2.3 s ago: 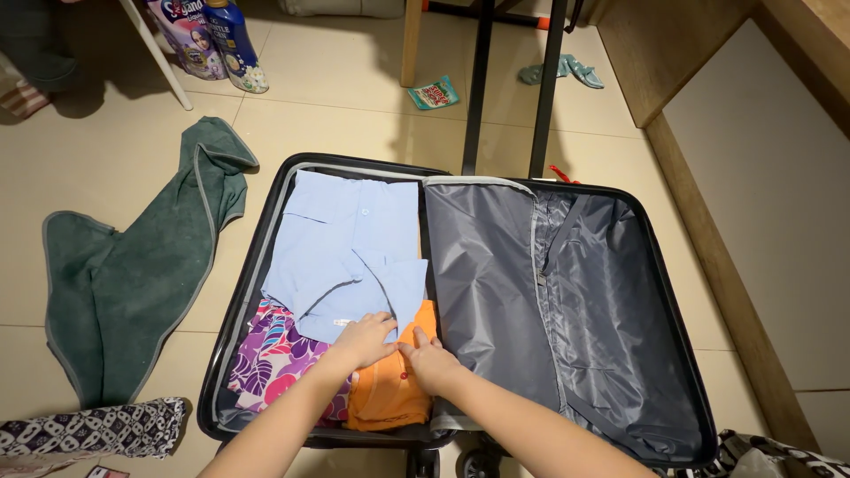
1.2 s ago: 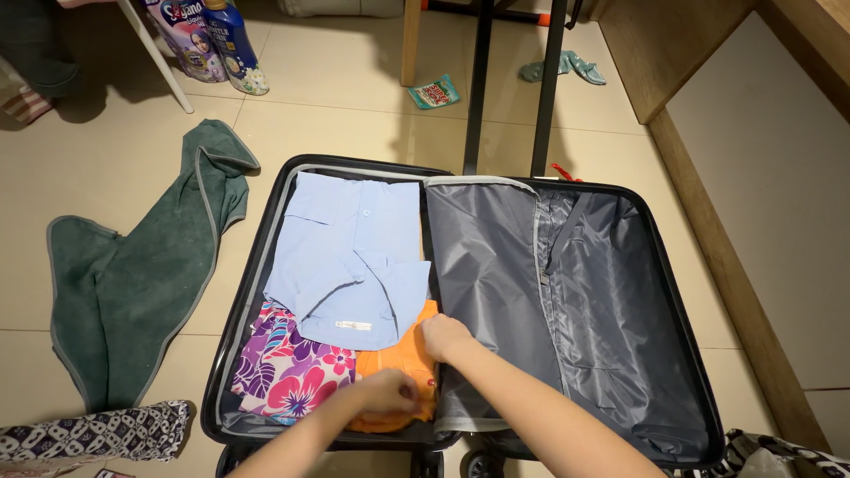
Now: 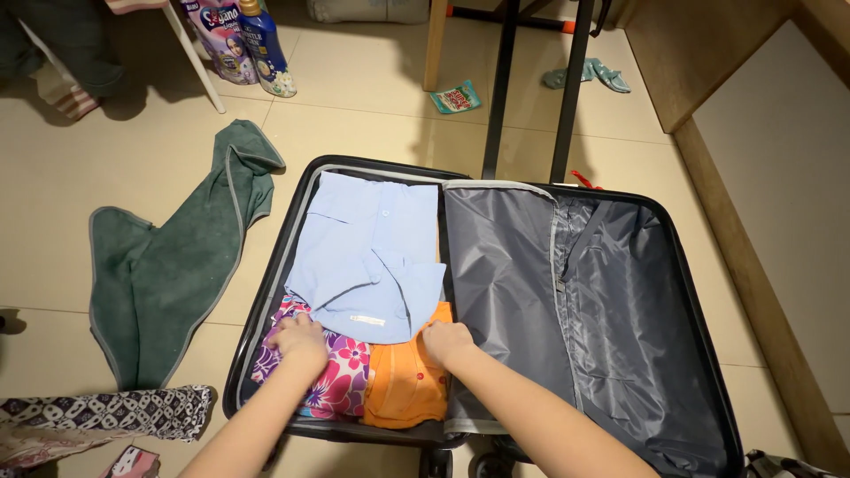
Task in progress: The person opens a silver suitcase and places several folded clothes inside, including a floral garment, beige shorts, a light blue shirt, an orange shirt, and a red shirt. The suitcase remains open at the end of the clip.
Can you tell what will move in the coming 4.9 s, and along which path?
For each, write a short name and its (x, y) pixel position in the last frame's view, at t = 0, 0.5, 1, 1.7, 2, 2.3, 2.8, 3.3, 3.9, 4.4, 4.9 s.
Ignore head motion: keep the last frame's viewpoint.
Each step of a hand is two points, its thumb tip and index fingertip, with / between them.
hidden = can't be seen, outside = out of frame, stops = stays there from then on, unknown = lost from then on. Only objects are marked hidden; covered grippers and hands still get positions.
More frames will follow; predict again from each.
left hand: (317, 353)/(309, 328) (320, 376)/(307, 321) (356, 362)/(353, 342) (376, 353)/(365, 352) (375, 336)/(365, 335) (397, 278)/(395, 282) (469, 182)/(468, 201) (733, 81)/(682, 143) unknown
right hand: (434, 340)/(434, 336) (395, 397)/(387, 395) (384, 416)/(373, 403) (390, 418)/(383, 417) (383, 366)/(372, 376) (391, 308)/(386, 310) (475, 224)/(462, 216) outside/(797, 131) unknown

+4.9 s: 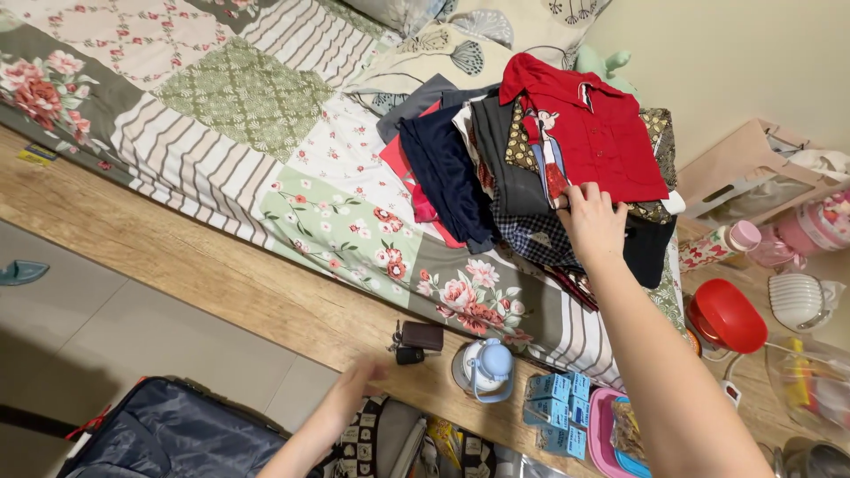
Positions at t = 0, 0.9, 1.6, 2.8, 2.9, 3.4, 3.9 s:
red collared shirt with cartoon print: (591, 135) (292, 373) outside outside outside outside outside
left hand: (365, 365)/(385, 374) (300, 355)/(306, 353) outside outside outside outside outside
right hand: (562, 211)/(574, 196) (275, 437)/(271, 427) (207, 460)/outside outside outside outside outside

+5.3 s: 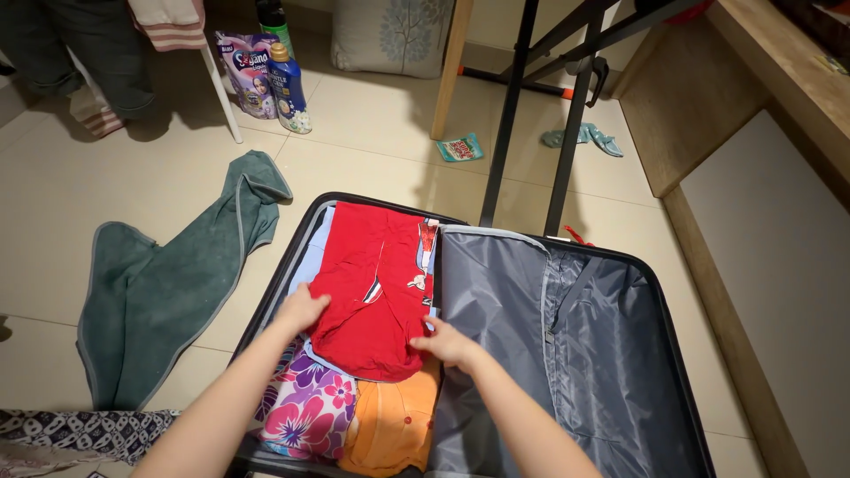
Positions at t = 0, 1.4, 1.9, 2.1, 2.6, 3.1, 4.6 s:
red collared shirt with cartoon print: (375, 289) (362, 300) stops
left hand: (329, 297)/(304, 283) (310, 305)/(290, 290) (360, 289)/(345, 268) (359, 275)/(348, 256) (371, 247)/(354, 227) (357, 280)/(343, 261) (404, 373)/(410, 365)
right hand: (410, 342)/(426, 317) (377, 384)/(386, 349) (385, 342)/(384, 308) (381, 383)/(368, 344) (391, 375)/(370, 340) (408, 359)/(384, 330) (447, 379)/(445, 374)

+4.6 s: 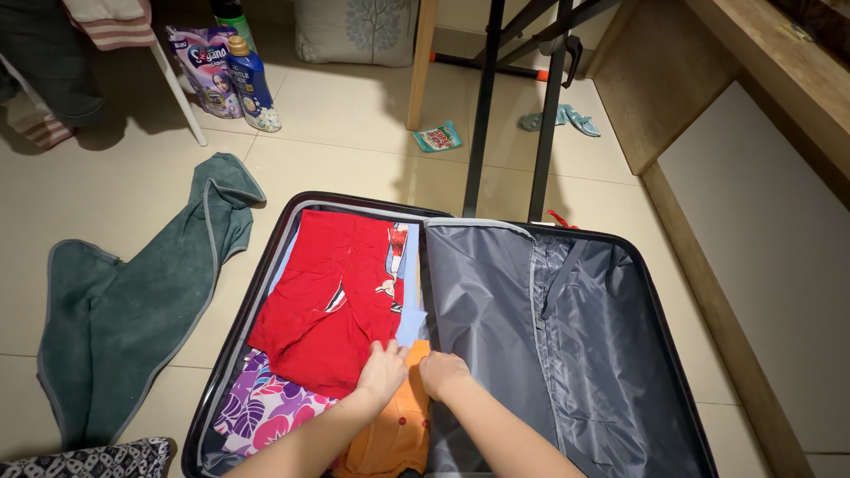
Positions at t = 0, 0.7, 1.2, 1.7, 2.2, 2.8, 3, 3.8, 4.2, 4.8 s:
red collared shirt with cartoon print: (337, 297) (338, 296) (338, 303) (334, 279) (334, 279) (334, 279) (334, 279) hidden hidden hidden
left hand: (388, 374)/(395, 364) (388, 338)/(379, 342) (386, 369)/(376, 364) (397, 345)/(386, 321) (394, 322)/(386, 295) (400, 274)/(397, 247) (432, 240)/(432, 214) outside unknown
right hand: (432, 376)/(431, 370) (408, 390)/(394, 359) (403, 413)/(391, 408) (410, 365)/(404, 354) (409, 338)/(402, 319) (404, 285)/(401, 268) (438, 246)/(437, 229) outside unknown

